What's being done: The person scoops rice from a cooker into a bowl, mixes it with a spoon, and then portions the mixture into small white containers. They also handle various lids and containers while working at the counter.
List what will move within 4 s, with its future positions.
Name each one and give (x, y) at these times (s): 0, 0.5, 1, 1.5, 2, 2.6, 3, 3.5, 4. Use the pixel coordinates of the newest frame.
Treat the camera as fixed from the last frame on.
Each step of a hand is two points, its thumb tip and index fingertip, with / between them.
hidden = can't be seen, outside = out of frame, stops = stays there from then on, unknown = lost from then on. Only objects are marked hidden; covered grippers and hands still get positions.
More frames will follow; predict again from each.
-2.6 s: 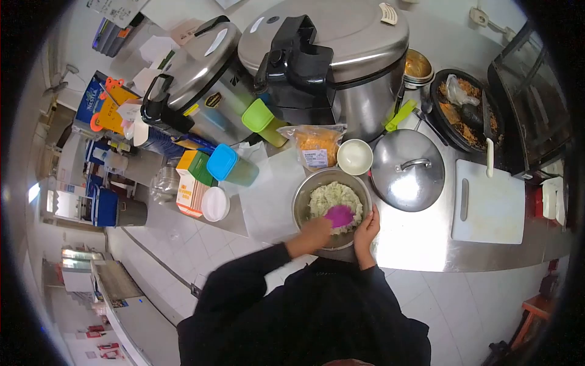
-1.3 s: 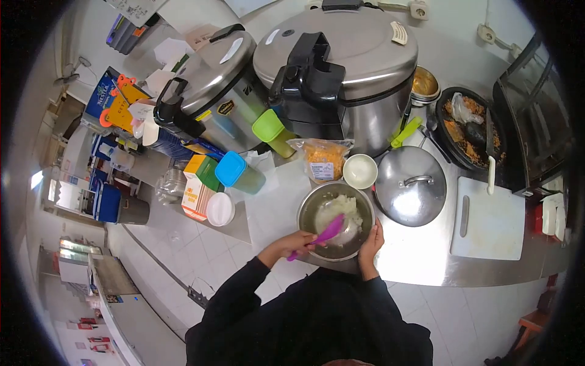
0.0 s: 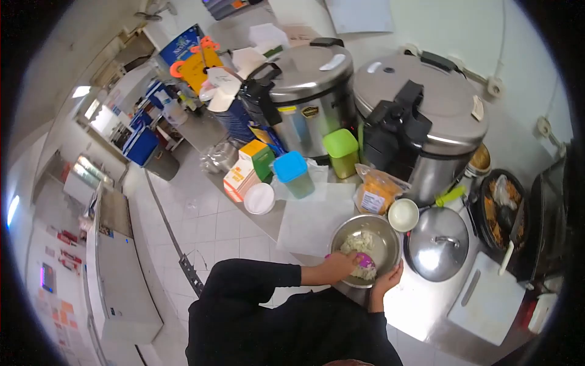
purple rice paddle: (360, 261) (342, 263) (352, 254) stops
blue and white paper bowl: hidden hidden hidden hidden hidden hidden (301, 197) (291, 196) (266, 244)
blue and white paper bowl: hidden hidden hidden hidden hidden hidden hidden (293, 201) (261, 249)
left hand: (348, 266)/(358, 254) (338, 260)/(345, 250) (347, 252)/(351, 239) (242, 254)/(240, 247) (266, 276)/(267, 276) (256, 284)/(257, 284) (267, 289)/(269, 288) (262, 277)/(264, 277) (254, 256)/(247, 245)
right hand: (398, 263)/(399, 256) (397, 261)/(398, 252) (402, 269)/(406, 264) (343, 302)/(348, 301) (296, 280)/(297, 281) (284, 228)/(287, 228) (290, 207)/(291, 204) (283, 206)/(282, 203) (266, 248)/(267, 246)

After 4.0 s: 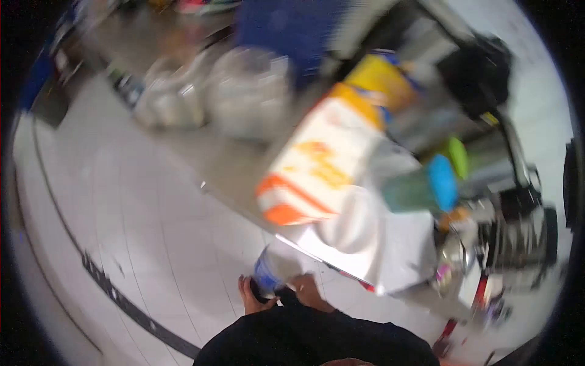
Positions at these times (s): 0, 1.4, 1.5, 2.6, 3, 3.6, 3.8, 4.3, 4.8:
purple rice paddle: (443, 274) (443, 274) (443, 274) (446, 271) (441, 241) (436, 269) (447, 237) (420, 265) (437, 259)
blue and white paper bowl: (280, 264) (480, 327) (483, 325) (443, 312) (454, 289) stops
blue and white paper bowl: (268, 273) (481, 329) (482, 326) (469, 290) stops
left hand: (272, 291)/(251, 276) (482, 337)/(489, 322) (481, 335)/(488, 320) (459, 283)/(464, 276) (458, 253)/(459, 248) (449, 270)/(452, 263) (462, 246)/(462, 241) (439, 269)/(433, 269) (459, 263)/(453, 266)
right hand: (297, 277)/(295, 273) (483, 336)/(481, 336) (487, 333)/(483, 334) (449, 326)/(452, 325) (455, 307)/(458, 302) (441, 291)/(445, 283) (437, 292)/(442, 288) (437, 291)/(443, 285) (455, 289)/(463, 296)

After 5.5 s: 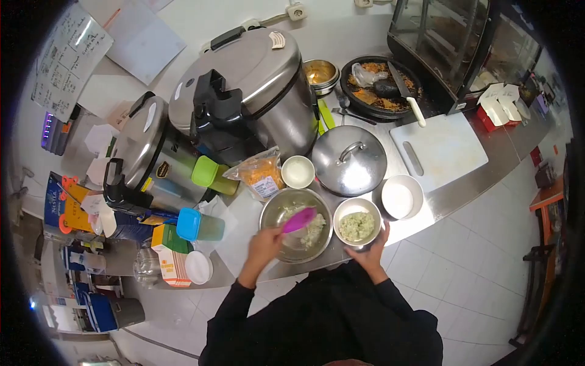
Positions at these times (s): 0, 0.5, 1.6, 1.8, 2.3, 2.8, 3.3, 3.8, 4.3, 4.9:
purple rice paddle: (295, 221) (292, 219) (288, 233) (285, 236) (352, 212) (280, 215) (273, 225) (276, 216) (292, 237) (294, 236)
left hand: (284, 229)/(286, 226) (285, 233)/(289, 219) (291, 237)/(295, 237) (287, 237)/(293, 235) (335, 235)/(344, 215) (280, 229)/(281, 224) (273, 237)/(275, 232) (280, 231)/(283, 224) (284, 237)/(291, 225) (287, 240)/(293, 239)
right hand: (349, 244)/(377, 223) (320, 255)/(323, 248) (312, 249)/(319, 237) (317, 251)/(324, 239) (346, 238)/(382, 213) (346, 247)/(375, 230) (314, 250)/(327, 231) (314, 250)/(328, 230) (314, 250)/(325, 234) (314, 251)/(323, 235)

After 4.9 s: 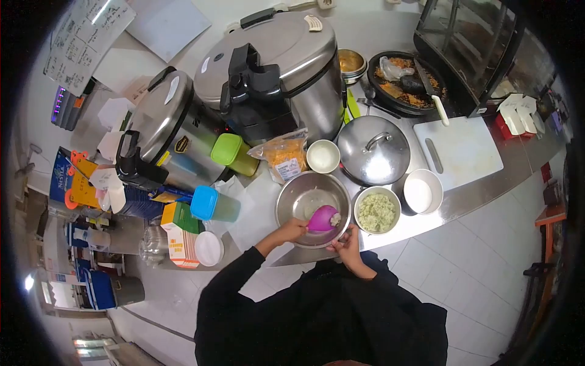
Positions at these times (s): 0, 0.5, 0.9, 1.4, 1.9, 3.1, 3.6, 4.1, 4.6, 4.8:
purple rice paddle: (320, 220) (352, 200) (369, 215) (339, 199) (305, 217) hidden (229, 231) (229, 231) (229, 231) hidden
blue and white paper bowl: (421, 191) (421, 191) (421, 191) (421, 191) (440, 171) (120, 268) (123, 234) (124, 228) stops
pink plastic ladle: hidden hidden hidden hidden hidden (98, 192) (98, 192) (99, 193) (85, 182) (72, 178)
white rice cooker lid: hidden hidden hidden hidden hidden (111, 187) (111, 187) (111, 187) (106, 186) (90, 161)
left hand: (306, 226)/(311, 225) (338, 216)/(343, 202) (353, 226)/(362, 211) (330, 218)/(330, 211) (293, 226)/(281, 213) (124, 291)/(128, 286) (113, 246)/(112, 242) (99, 196)/(96, 188) (89, 194)/(89, 185) (76, 188)/(75, 184)
right hand: (333, 238)/(344, 223) (348, 248)/(351, 236) (392, 221)/(396, 211) (393, 217)/(390, 211) (437, 190)/(441, 184) (127, 279)/(122, 268) (125, 244)/(123, 232) (127, 241)/(125, 228) (102, 206)/(98, 197) (87, 178)/(82, 170)

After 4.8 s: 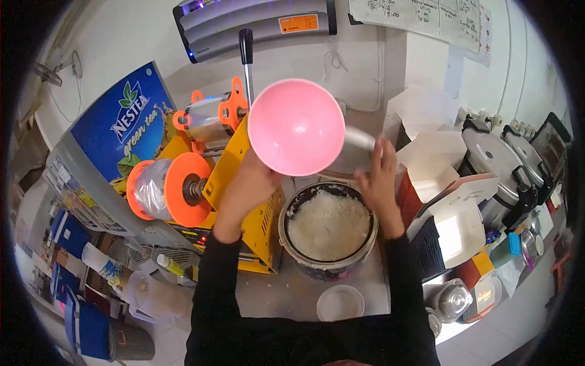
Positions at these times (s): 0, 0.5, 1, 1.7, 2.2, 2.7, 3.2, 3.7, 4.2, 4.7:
blue and white paper bowl: (340, 305) (340, 305) (340, 305) (340, 305) (340, 305) (340, 305) (340, 305) (340, 305) (340, 305) (358, 309)
pink plastic ladle: (296, 128) (334, 200) (348, 227) (336, 237) (332, 247) (322, 240) (333, 240) (324, 250) (323, 236) (357, 301)
left hand: (294, 168)/(294, 151) (322, 195)/(329, 179) (335, 231)/(339, 206) (323, 241)/(329, 232) (315, 253)/(324, 242) (311, 242)/(324, 223) (319, 246)/(323, 237) (312, 253)/(325, 234) (310, 253)/(314, 247) (340, 302)/(352, 287)
right hand: (356, 168)/(373, 141) (374, 224)/(394, 198) (341, 270)/(379, 230) (339, 270)/(378, 235) (329, 267)/(373, 243) unknown

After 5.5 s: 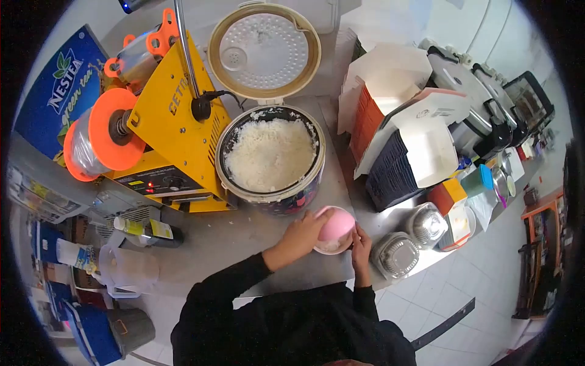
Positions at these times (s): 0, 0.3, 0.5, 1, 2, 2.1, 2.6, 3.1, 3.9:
blue and white paper bowl: (333, 233) (329, 229) (329, 229) (329, 229) (331, 227) (329, 226) (428, 290) (491, 275) (516, 202)
pink plastic ladle: (335, 224) (322, 223) (212, 214) (211, 237) (319, 134) (311, 130) stops
white rice cooker lid: (264, 50) (264, 50) (264, 50) (261, 75) (274, 140) stops
round white plastic divider tray: (469, 222) (469, 222) (469, 222) (469, 222) (469, 222) (469, 222) (469, 222) (469, 222) (501, 210)
left hand: (318, 230)/(329, 214) (296, 232)/(305, 218) (236, 236)/(240, 227) (221, 254)/(212, 212) (311, 143)/(286, 108) (306, 140)/(279, 106) (411, 255)/(413, 247) (481, 254)/(482, 248) (507, 217)/(503, 213)
right hand: (354, 228)/(353, 221) (361, 212)/(365, 198) (323, 79)/(339, 52) (319, 80)/(318, 63) (346, 228)/(360, 220) (342, 233)/(350, 226) (446, 286)/(437, 282) (498, 277)/(492, 278) (510, 220)/(512, 203)

